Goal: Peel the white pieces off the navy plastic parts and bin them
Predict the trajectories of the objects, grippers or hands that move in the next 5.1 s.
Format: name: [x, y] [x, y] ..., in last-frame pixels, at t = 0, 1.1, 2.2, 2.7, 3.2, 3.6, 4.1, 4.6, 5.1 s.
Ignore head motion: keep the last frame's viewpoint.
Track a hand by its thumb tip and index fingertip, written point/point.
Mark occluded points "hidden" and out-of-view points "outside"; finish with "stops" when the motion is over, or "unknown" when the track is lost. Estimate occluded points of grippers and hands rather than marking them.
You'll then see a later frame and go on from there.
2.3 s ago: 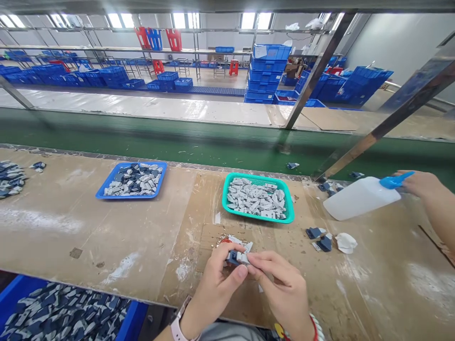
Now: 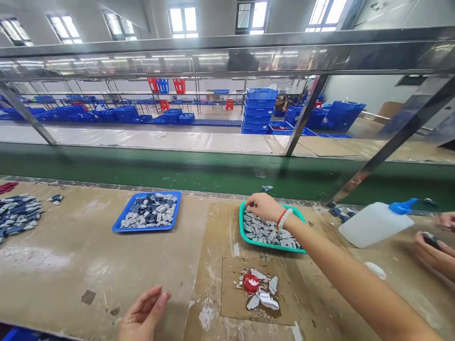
navy plastic part: [267, 188] [267, 188] [267, 188] [267, 188] hidden hidden hidden [262, 283] [243, 286]
small white plastic piece: hidden hidden hidden [285, 230] [302, 257] [307, 272] [306, 286] [296, 305] [278, 305]
left hand: [172, 292]/[165, 285] [255, 296]/[260, 279] [225, 265]/[247, 250] [222, 192]/[224, 182] [227, 178]/[220, 172] [221, 176]/[216, 170] [221, 177]/[215, 169] [216, 277]/[219, 248] [220, 278]/[209, 254]
right hand: [244, 211]/[240, 212] [245, 221]/[250, 222] [248, 215]/[250, 216] [284, 231]/[282, 234] [301, 259]/[294, 258] [307, 272]/[296, 270] [309, 291]/[297, 283] [298, 308]/[289, 301] [291, 315]/[279, 312]

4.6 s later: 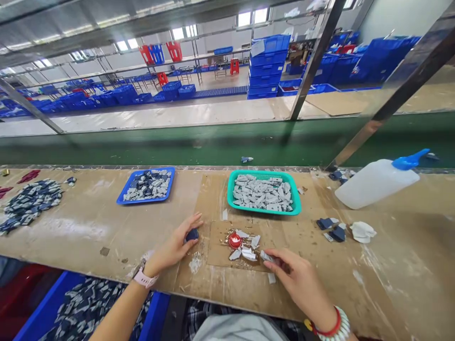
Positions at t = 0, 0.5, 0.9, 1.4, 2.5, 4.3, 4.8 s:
navy plastic part: [192, 235] [196, 239] [195, 239] [236, 237] [238, 243] hidden hidden
small white plastic piece: [266, 256] [251, 256] [265, 245] [254, 238] [244, 244] hidden hidden
navy plastic part: [246, 159] [246, 159] [246, 159] [246, 159] [246, 159] [174, 154] [242, 159]
left hand: [198, 237]/[201, 213] [204, 238]/[196, 219] [203, 237]/[193, 216] [221, 225]/[230, 212] [241, 246]/[227, 219] unknown
right hand: [266, 258]/[262, 253] [259, 263]/[252, 261] [268, 250]/[262, 244] [260, 248]/[255, 242] [248, 257]/[239, 259] [183, 146]/[183, 141] [235, 159]/[236, 156]

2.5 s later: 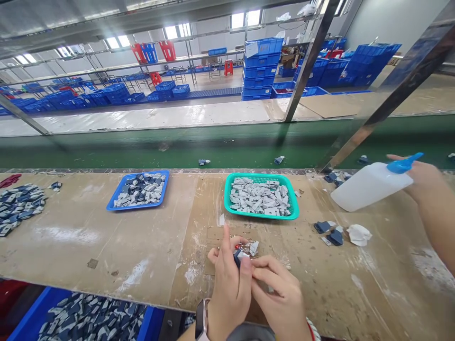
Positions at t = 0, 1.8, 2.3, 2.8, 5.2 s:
navy plastic part: [238, 258] hidden hidden [170, 266] hidden
navy plastic part: [204, 162] [158, 153] [232, 159] [268, 158] hidden
right hand: [249, 269]/[239, 273] [177, 149]/[178, 144] [231, 162]/[232, 158] [259, 164]/[263, 159] [259, 270]/[251, 275]

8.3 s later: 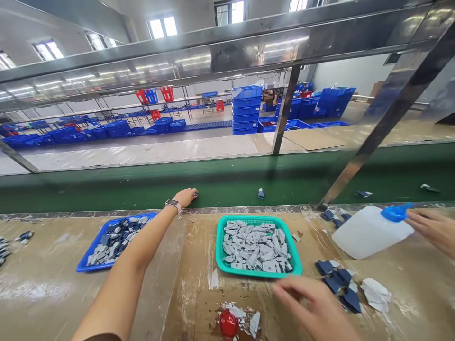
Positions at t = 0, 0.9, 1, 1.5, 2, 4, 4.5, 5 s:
navy plastic part: [195, 194] [157, 281] [159, 327] outside outside hidden hidden hidden
small white plastic piece: hidden [263, 260] [279, 300] outside outside hidden hidden hidden
navy plastic part: [261, 193] [261, 193] [261, 193] [261, 193] [261, 193] [261, 193] [189, 198] [202, 248]
small white plastic piece: hidden hidden hidden hidden hidden hidden [266, 245] outside
left hand: [197, 198]/[196, 194] [152, 291]/[157, 291] [153, 335]/[159, 331] outside outside unknown

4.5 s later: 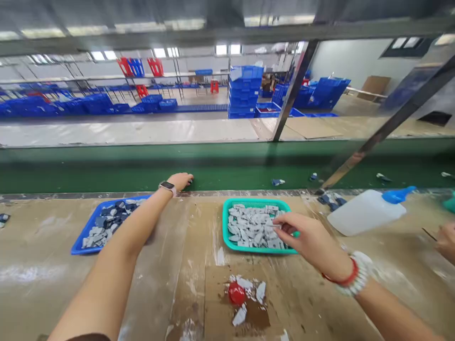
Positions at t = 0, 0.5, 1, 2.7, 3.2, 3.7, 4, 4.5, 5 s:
navy plastic part: [190, 181] [211, 245] outside hidden hidden hidden hidden hidden hidden
small white plastic piece: [276, 224] [272, 327] [293, 334] hidden hidden hidden hidden hidden hidden
navy plastic part: [278, 182] [278, 182] [278, 182] [278, 182] [262, 195] [234, 217] [206, 241] outside outside
small white plastic piece: hidden hidden hidden hidden [263, 212] [317, 261] [321, 319] [276, 330] [273, 327]
right hand: [271, 231]/[270, 230] outside/[275, 338] outside/[291, 334] [250, 227]/[253, 221] [265, 213]/[262, 213] [322, 256]/[305, 247] [315, 323]/[303, 309] [289, 338]/[273, 323] [283, 335]/[272, 326]

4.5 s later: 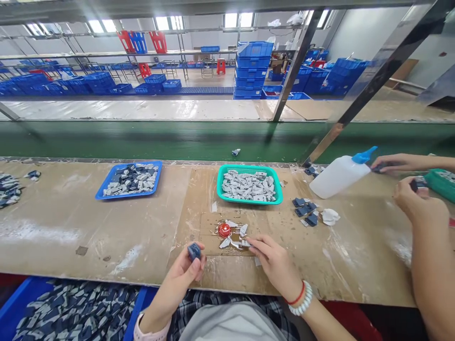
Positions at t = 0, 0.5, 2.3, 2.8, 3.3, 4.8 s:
navy plastic part: [194, 251] [206, 248] hidden hidden hidden hidden
navy plastic part: [236, 152] [236, 152] [236, 152] [195, 129] hidden [206, 228]
small white plastic piece: hidden hidden hidden [259, 216] [264, 229] [240, 241]
left hand: [198, 255]/[205, 250] [213, 249]/[217, 249] unknown
right hand: [253, 246]/[245, 241] [249, 245]/[244, 244] [238, 189]/[235, 191] [267, 221]/[258, 218] [269, 231]/[265, 233] [249, 244]/[243, 245]

